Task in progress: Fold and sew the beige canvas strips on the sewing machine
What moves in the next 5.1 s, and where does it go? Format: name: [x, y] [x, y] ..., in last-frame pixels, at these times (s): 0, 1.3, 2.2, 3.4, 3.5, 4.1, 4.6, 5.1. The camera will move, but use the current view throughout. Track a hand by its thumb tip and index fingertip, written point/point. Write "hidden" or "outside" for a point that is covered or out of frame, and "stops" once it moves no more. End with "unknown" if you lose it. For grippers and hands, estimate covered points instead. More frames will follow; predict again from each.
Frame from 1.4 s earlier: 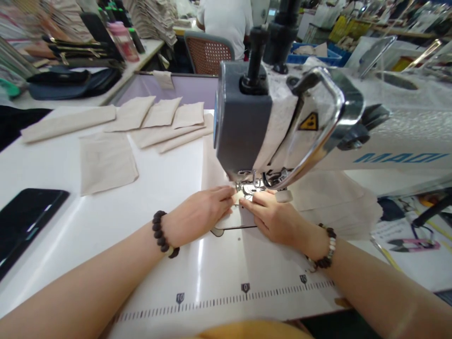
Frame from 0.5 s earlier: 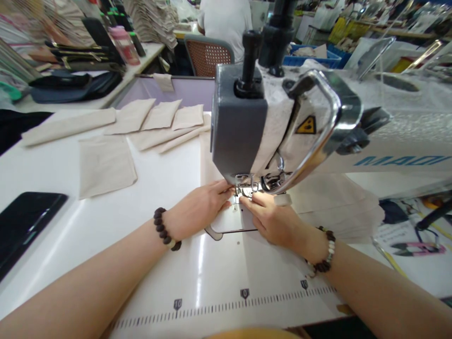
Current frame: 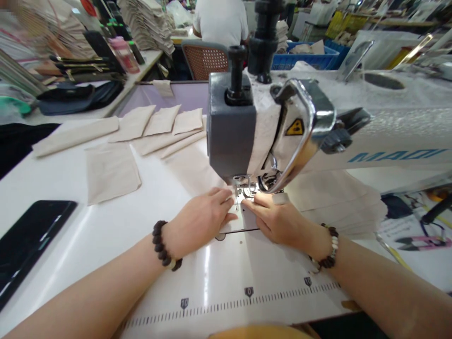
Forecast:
beige canvas piece: [196, 170] [187, 192] [194, 150] stops
beige canvas piece: [333, 198] [333, 198] [333, 198] [325, 196] [313, 197] [314, 291] [215, 255] [215, 252]
left hand: [238, 217]/[233, 211] [231, 207]/[239, 207] [211, 196]/[217, 183] [223, 241]/[233, 240] [225, 244]/[234, 243] [255, 283]/[266, 295] unknown
right hand: [257, 212]/[246, 210] [255, 211]/[241, 204] [257, 214]/[242, 206] [311, 199]/[308, 206] [321, 188]/[317, 194] outside [279, 298]/[260, 263] [278, 259]/[260, 246]

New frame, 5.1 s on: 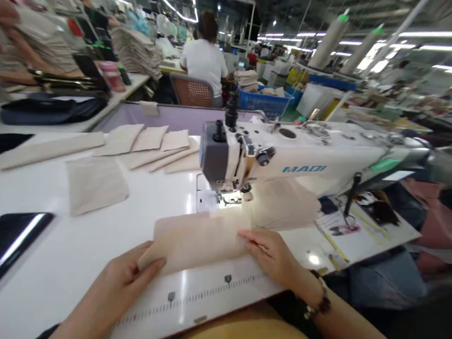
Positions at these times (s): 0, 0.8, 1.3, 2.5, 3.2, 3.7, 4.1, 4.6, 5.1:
beige canvas piece: [201, 239] [195, 238] [188, 240] [190, 232] [191, 233] [191, 235] [193, 239] [193, 238] [193, 244]
right hand: [248, 246]/[235, 239] [239, 240]/[233, 234] [236, 237]/[234, 226] [236, 234]/[229, 226] [236, 234]/[228, 228] [236, 231]/[228, 227] [237, 235]/[233, 224] [229, 236]/[215, 231] [214, 252]/[206, 233]

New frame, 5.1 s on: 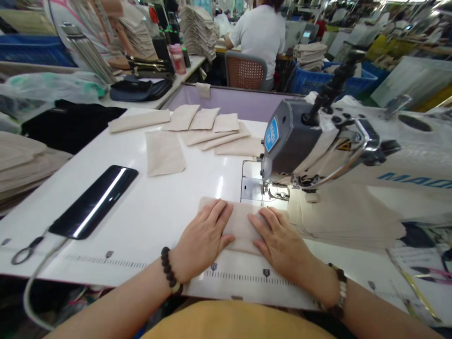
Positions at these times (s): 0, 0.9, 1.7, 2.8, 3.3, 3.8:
beige canvas piece: [242, 226] [251, 194] [255, 185] [253, 183] [250, 168] [249, 164]
left hand: [237, 236]/[231, 207] [254, 203]/[255, 192] [261, 205]/[264, 196] [260, 218]/[260, 217] [261, 197]/[263, 205] [262, 194]/[264, 193]
right hand: [254, 238]/[249, 218] [273, 218]/[265, 215] [270, 209]/[265, 203] [271, 216]/[268, 216] [270, 205]/[266, 198] [270, 206]/[267, 200]

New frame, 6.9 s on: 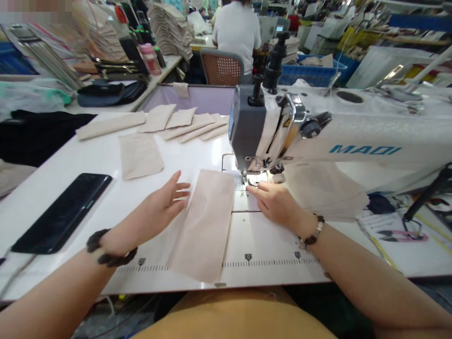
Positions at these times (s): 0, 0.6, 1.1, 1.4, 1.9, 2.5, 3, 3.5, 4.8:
beige canvas piece: [206, 221] [228, 192] [231, 181] [231, 180] [230, 176] [231, 176] [230, 174] [226, 163] [204, 197]
left hand: [184, 197]/[189, 173] [232, 205]/[233, 190] [237, 192]/[237, 182] [237, 191]/[237, 180] [238, 185]/[237, 179] [238, 183]/[238, 178] [238, 206]/[236, 210] unknown
right hand: [259, 196]/[248, 192] [257, 198]/[249, 199] [255, 197]/[248, 198] [255, 197]/[247, 197] [255, 196]/[246, 194] [255, 195]/[245, 191] [253, 204]/[249, 207] [254, 196]/[245, 190] [255, 205]/[250, 208]

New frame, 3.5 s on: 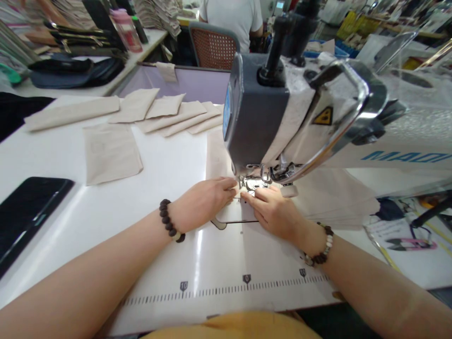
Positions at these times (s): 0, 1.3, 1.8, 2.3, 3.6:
beige canvas piece: [220, 164] [193, 207] [193, 194] [192, 177] [190, 137]
right hand: [253, 203]/[242, 195] [255, 217]/[249, 217] [254, 212]/[245, 209] [256, 201]/[243, 192] [273, 206]/[267, 198]

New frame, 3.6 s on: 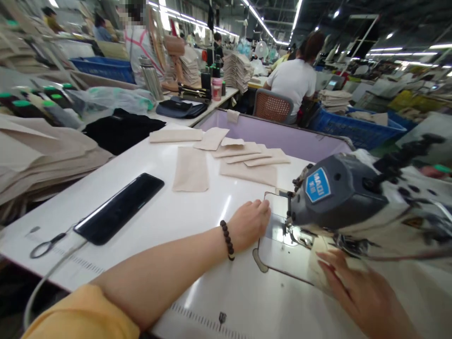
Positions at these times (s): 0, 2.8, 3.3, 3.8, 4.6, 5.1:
beige canvas piece: [395, 282] hidden hidden [241, 265] [253, 263] [252, 269]

